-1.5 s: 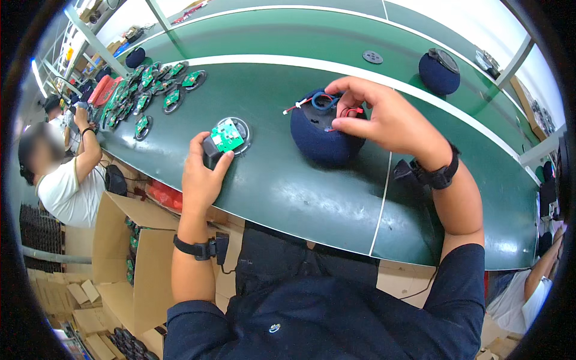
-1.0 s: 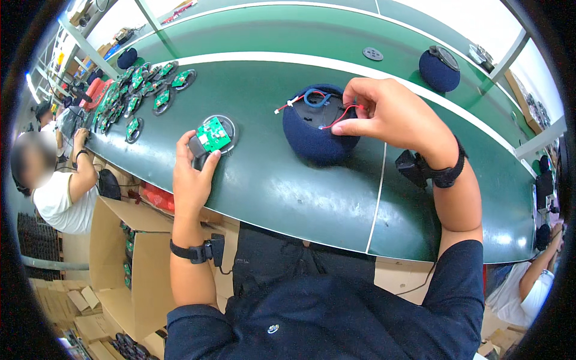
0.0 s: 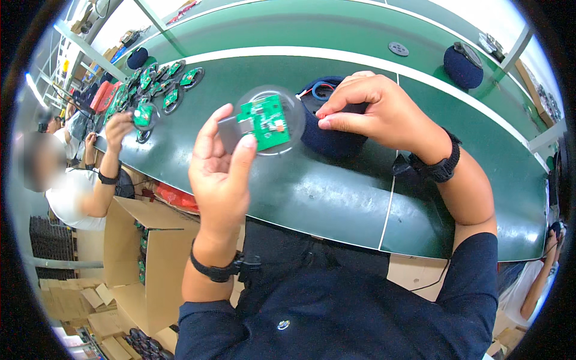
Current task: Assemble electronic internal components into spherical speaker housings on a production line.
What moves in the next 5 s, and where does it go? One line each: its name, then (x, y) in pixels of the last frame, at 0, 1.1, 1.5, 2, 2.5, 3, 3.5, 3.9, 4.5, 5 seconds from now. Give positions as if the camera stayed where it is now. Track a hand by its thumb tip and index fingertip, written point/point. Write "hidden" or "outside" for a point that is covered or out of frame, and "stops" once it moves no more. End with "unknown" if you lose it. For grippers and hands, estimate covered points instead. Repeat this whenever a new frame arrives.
round black cover with green circuit board: (265, 121) (286, 100) (288, 97) (297, 120) (328, 158) (373, 170) (477, 244) (475, 237) (408, 176) (288, 155)
navy spherical speaker housing: (334, 126) (334, 126) (334, 126) (334, 126) (334, 126) (367, 147) (474, 226) (477, 224) (332, 124) (332, 124)
left hand: (250, 139)/(230, 107) (259, 113)/(248, 88) (264, 110)/(246, 85) (284, 150)/(246, 113) (321, 188)/(301, 156) (361, 199)/(350, 166) (460, 262)/(468, 233) (460, 256)/(465, 226) (394, 198)/(384, 169) (274, 175)/(250, 148)
right hand: (329, 120)/(323, 114) (322, 118)/(322, 105) (318, 112)/(334, 103) (332, 89)/(338, 91) (336, 128)/(341, 111) (377, 134)/(377, 121) (487, 222)/(492, 213) (494, 211)/(498, 209) (436, 128)/(428, 115) (322, 96)/(313, 97)

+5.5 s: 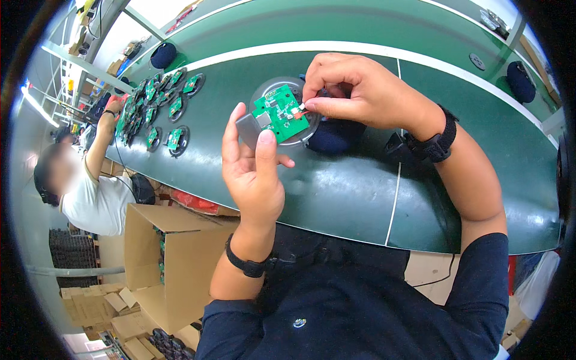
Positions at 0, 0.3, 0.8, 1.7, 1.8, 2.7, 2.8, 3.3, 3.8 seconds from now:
round black cover with green circuit board: (282, 112) (282, 108) (284, 106) (288, 92) (289, 91) (288, 89) (287, 89) (283, 91) (291, 88)
left hand: (265, 131)/(241, 105) (267, 129)/(241, 102) (270, 127)/(242, 100) (263, 104)/(253, 76) (266, 103)/(255, 75) (260, 97)/(250, 69) (258, 96)/(251, 70) (256, 99)/(248, 73) (269, 97)/(256, 68)
right hand: (315, 110)/(313, 104) (316, 107)/(312, 98) (314, 103)/(313, 95) (312, 98)/(316, 96) (312, 98)/(317, 97) (314, 94)/(324, 96) (310, 94)/(320, 96) (304, 90)/(309, 88) (311, 94)/(323, 93)

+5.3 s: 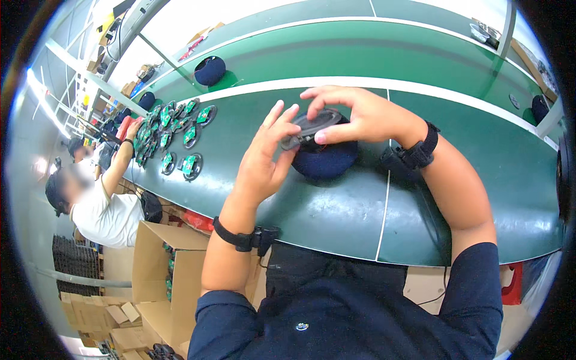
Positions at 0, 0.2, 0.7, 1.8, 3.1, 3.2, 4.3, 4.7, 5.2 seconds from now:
round black cover with green circuit board: (311, 128) (314, 131) (314, 134) (322, 133) (323, 132) (325, 133) (381, 66) (422, 45) (433, 43)
navy spherical speaker housing: (326, 152) (326, 152) (325, 154) (321, 152) (323, 152) (324, 152) (376, 76) (421, 61) (435, 60)
small gray perforated disc: hidden hidden hidden hidden hidden hidden (323, 59) (329, 62) (345, 64)
left hand: (290, 147)/(293, 126) (300, 152)/(303, 127) (302, 144)/(303, 125) (313, 115)/(304, 115) (319, 128)/(313, 117) (320, 129)/(315, 117) (327, 64)/(326, 63) (327, 62)/(325, 62) (327, 60)/(327, 58)
right hand: (320, 137)/(312, 116) (317, 140)/(315, 126) (323, 142)/(309, 111) (323, 160)/(307, 109) (321, 159)/(310, 116) (321, 159)/(310, 116) (369, 91)/(385, 53) (409, 59)/(425, 42) (346, 133)/(349, 140)

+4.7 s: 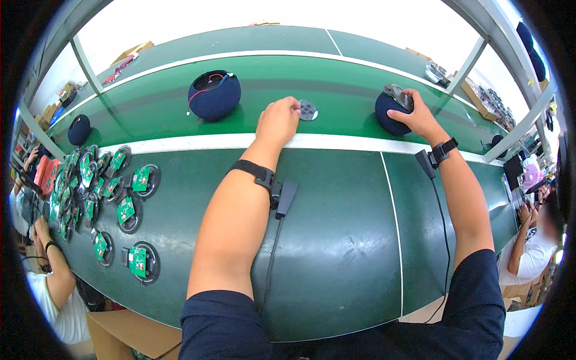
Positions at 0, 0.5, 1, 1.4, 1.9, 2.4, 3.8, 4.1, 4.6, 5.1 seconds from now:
round black cover with green circuit board: (399, 97) (413, 98) stops
navy spherical speaker housing: (395, 112) (409, 113) stops
navy spherical speaker housing: (214, 95) (214, 95) (243, 91) (246, 99) (274, 238) (266, 245) (306, 253) (315, 263) (337, 293) (342, 293)
small gray perforated disc: (307, 111) (327, 116) stops
left hand: (299, 109)/(295, 108) (300, 107)/(297, 103) (248, 100)/(230, 81) (243, 108)/(218, 93) (254, 253)/(240, 227) (246, 238)/(201, 203) (260, 246)/(249, 216) (268, 255)/(256, 216) (286, 262)/(276, 243) (114, 234)/(97, 235)
right hand: (390, 114)/(401, 94) (354, 209)/(354, 215) (355, 185)/(360, 209) (336, 177)/(343, 200) (340, 171)/(342, 194) (348, 173)/(325, 173) (325, 187)/(311, 186) (321, 213)/(306, 194) (321, 251)/(321, 236) (325, 271)/(326, 257)

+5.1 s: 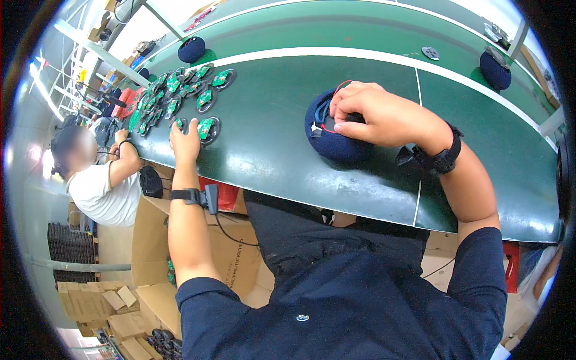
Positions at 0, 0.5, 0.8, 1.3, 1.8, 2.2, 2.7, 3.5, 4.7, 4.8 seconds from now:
round black cover with green circuit board: (208, 130) (202, 130) (224, 129) (272, 147) (277, 140) (311, 145) (324, 130) (317, 126) (310, 122) (311, 121)
left hand: (192, 121)/(175, 125) (193, 123)/(184, 126) (211, 125)/(206, 115) (266, 150)/(258, 133) (266, 149)/(260, 134) (287, 155)/(260, 120) (296, 132)/(275, 110) (297, 126)/(273, 105) (306, 115)/(289, 102) (307, 115)/(291, 101)
right hand: (340, 131)/(346, 125) (338, 125)/(345, 116) (335, 115)/(332, 106) (324, 101)/(324, 102) (325, 103)/(323, 108) (327, 121)/(325, 123) (325, 130)/(326, 127) (325, 124)/(331, 122) (333, 122)/(335, 118) (333, 122)/(336, 119)

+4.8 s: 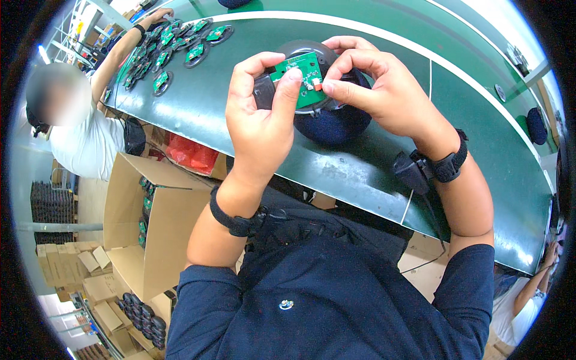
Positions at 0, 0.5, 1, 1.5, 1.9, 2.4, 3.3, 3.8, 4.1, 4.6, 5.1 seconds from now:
navy spherical speaker housing: (334, 113) (334, 113) (338, 106) (345, 110) stops
round black cover with green circuit board: (301, 79) (305, 77) (305, 84) (296, 85) (291, 86) (305, 79) (306, 74) (306, 74) (307, 76) stops
left hand: (299, 77)/(283, 59) (303, 72)/(289, 57) (292, 76)/(284, 65) (285, 76)/(275, 64) (284, 79)/(270, 66) (303, 75)/(290, 50) (304, 60)/(294, 43) (300, 62)/(293, 42) (296, 66)/(290, 43) (293, 67)/(283, 46) (296, 70)/(282, 46)
right hand: (329, 91)/(333, 88) (331, 90)/(332, 87) (344, 59)/(336, 70) (360, 42)/(344, 34) (334, 75)/(321, 69) (335, 94)/(334, 84) (332, 87)/(334, 83) (324, 86)/(327, 88) (327, 89)/(329, 91) (324, 87)/(324, 89) (325, 87)/(336, 94)

